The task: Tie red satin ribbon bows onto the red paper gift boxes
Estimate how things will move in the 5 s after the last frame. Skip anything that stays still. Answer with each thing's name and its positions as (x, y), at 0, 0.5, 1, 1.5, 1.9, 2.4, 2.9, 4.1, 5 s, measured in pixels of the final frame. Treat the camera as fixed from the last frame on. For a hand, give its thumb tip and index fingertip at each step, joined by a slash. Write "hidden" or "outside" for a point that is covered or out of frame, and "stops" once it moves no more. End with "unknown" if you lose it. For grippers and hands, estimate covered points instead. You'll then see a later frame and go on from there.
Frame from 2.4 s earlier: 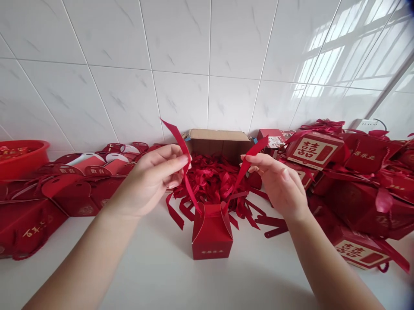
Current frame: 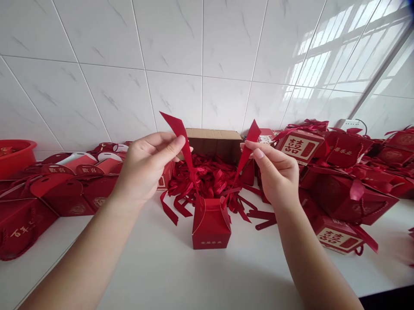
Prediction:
red satin ribbon: (197, 190) (217, 167) (211, 182) (207, 191) (208, 191) (210, 204) (212, 211) (214, 216) (213, 215)
left hand: (186, 139)/(186, 145) (216, 173)/(206, 155) (214, 186)/(209, 180) (205, 185)/(206, 182) (210, 179)/(211, 179) (160, 198)/(156, 196) (177, 208)/(176, 207) (199, 216)/(183, 225) (198, 211)/(190, 209)
right hand: (256, 153)/(248, 144) (221, 175)/(219, 160) (216, 178)/(215, 191) (219, 186)/(211, 192) (218, 182)/(212, 186) (269, 201)/(285, 213) (262, 203)/(260, 196) (235, 200)/(238, 227) (232, 214)/(230, 216)

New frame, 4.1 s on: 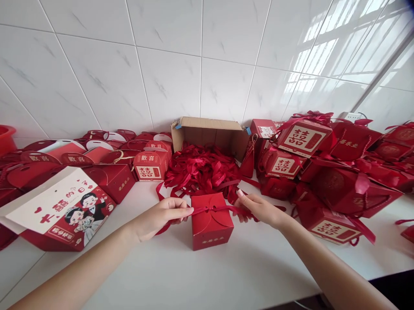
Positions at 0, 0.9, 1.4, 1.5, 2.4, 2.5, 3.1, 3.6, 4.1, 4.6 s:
small red paper gift box: (212, 223) (210, 223) (212, 227) (213, 227) (210, 225) (210, 225) (211, 234) stops
red satin ribbon: (212, 208) (212, 208) (224, 205) (224, 203) (213, 206) (213, 206) (210, 199) (214, 198) (211, 202) (209, 203)
left hand: (196, 209)/(178, 218) (195, 204)/(187, 201) (214, 196)/(212, 185) (212, 195)/(208, 184) (199, 207)/(192, 208) (201, 208)/(196, 213) (226, 185)/(224, 206) (217, 200)/(213, 196) (210, 207)/(207, 208) (207, 209)/(203, 212)
right hand: (234, 192)/(236, 220) (232, 207)/(229, 209) (229, 208)/(228, 202) (228, 207)/(230, 202) (215, 205)/(210, 210) (215, 205)/(211, 211) (211, 209)/(206, 215) (212, 201)/(215, 218) (215, 199)/(219, 200) (214, 204)/(211, 200)

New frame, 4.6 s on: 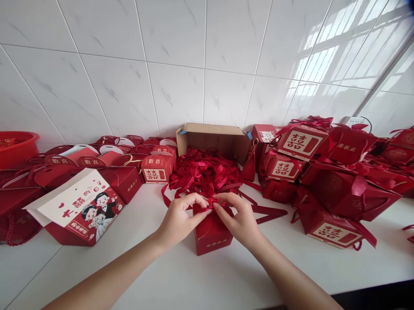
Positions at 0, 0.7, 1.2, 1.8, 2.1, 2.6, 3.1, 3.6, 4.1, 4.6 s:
small red paper gift box: (213, 230) (213, 229) (210, 230) (207, 247) (209, 248) (208, 247) (207, 248) (207, 247) (208, 247) (210, 243)
red satin ribbon: (211, 203) (210, 204) (212, 205) (215, 224) (216, 229) (217, 228) (215, 231) (216, 231) (217, 226) (219, 223)
left hand: (209, 209)/(206, 212) (206, 205)/(206, 205) (209, 210)/(209, 205) (206, 217)/(210, 217) (207, 219)/(214, 217) (197, 219)/(208, 208) (204, 218)/(209, 218) (205, 212)/(209, 216) (216, 213)/(216, 218) (218, 215)/(210, 225)
right hand: (216, 204)/(212, 200) (212, 206)/(213, 212) (212, 205)/(209, 216) (231, 226)/(222, 223) (212, 216)/(213, 201) (222, 220)/(205, 226) (220, 228)/(203, 235) (221, 226)/(205, 235) (220, 215)/(223, 211) (223, 207)/(231, 206)

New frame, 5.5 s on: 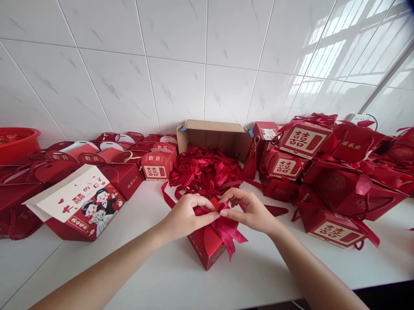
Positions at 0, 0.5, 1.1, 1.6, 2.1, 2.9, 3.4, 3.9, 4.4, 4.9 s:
small red paper gift box: (210, 240) (210, 239) (209, 236) (212, 236) (220, 240) (220, 235) (218, 237) (222, 232) (281, 211) (285, 216)
red satin ribbon: (221, 220) (220, 218) (221, 218) (223, 219) (228, 219) (225, 217) (224, 221) (229, 223) (283, 196) (291, 200)
left hand: (220, 214)/(219, 216) (220, 214)/(215, 220) (221, 210)/(217, 214) (222, 215)/(214, 220) (215, 203)/(216, 196) (210, 202)/(205, 198) (202, 209)/(197, 205) (191, 199)/(185, 188) (156, 209)/(155, 201) (165, 226)/(169, 219)
right hand: (221, 213)/(222, 207) (224, 201)/(225, 207) (227, 198)/(229, 204) (227, 193)/(229, 202) (233, 192)/(229, 188) (215, 216)/(218, 220) (213, 216)/(216, 220) (221, 214)/(223, 217) (287, 196)/(286, 194) (291, 199)/(296, 200)

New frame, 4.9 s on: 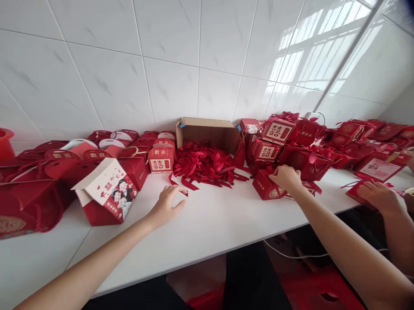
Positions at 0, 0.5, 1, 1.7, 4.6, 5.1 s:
gift box with cartoon wedding couple: (108, 193) (108, 193) (107, 191) (209, 192) hidden hidden
left hand: (184, 201)/(186, 196) (174, 202)/(177, 195) (116, 190)/(89, 179) (207, 192)/(201, 183) unknown
right hand: (271, 175)/(275, 175) (271, 169)/(275, 170) (261, 166)/(261, 160) (216, 182)/(215, 164) (214, 149)/(216, 148) (214, 149)/(216, 148)

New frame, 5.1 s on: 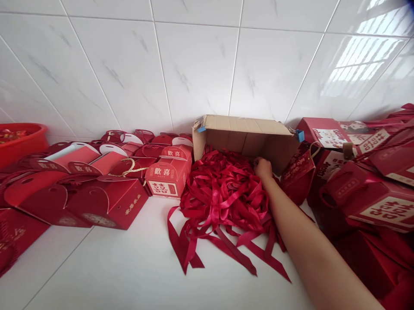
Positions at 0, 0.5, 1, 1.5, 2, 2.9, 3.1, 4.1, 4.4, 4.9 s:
right hand: (250, 161)/(253, 159) (255, 148)/(257, 149) (292, 224)/(300, 205) unknown

